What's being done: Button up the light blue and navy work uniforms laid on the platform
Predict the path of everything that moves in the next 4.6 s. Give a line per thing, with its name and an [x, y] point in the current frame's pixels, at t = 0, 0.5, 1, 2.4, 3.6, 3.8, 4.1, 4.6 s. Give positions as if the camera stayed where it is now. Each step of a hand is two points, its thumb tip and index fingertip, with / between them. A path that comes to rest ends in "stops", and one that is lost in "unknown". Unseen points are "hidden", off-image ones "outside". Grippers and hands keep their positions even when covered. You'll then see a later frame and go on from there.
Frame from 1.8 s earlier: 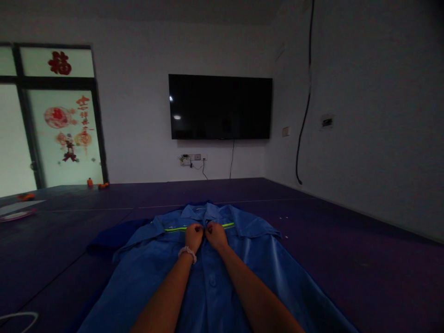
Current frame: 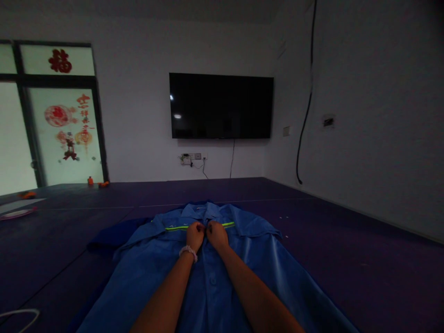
left hand: [202, 229]/[205, 229] [201, 229]/[205, 229] [202, 228]/[205, 228] [209, 227]/[205, 242] [202, 248]/[204, 253] [203, 250]/[202, 257] [203, 249]/[202, 256] [203, 245]/[203, 256]
right hand: [209, 230]/[207, 229] [208, 230]/[207, 229] [208, 230]/[207, 228] [213, 224]/[208, 228] [211, 249]/[206, 252] stops

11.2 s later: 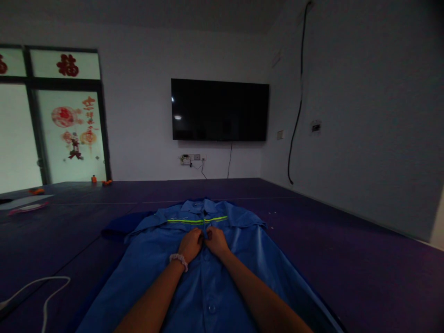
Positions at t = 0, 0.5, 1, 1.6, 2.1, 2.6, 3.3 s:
left hand: [201, 239]/[204, 240] [200, 238]/[204, 240] [201, 241]/[204, 240] [201, 238]/[201, 238] [209, 254]/[201, 265] [204, 256]/[201, 265] [202, 260]/[202, 268]
right hand: [208, 241]/[205, 239] [208, 242]/[205, 238] [209, 240]/[204, 235] [211, 234]/[207, 232] [212, 235]/[207, 236] [208, 263]/[208, 266] [207, 267]/[207, 269]

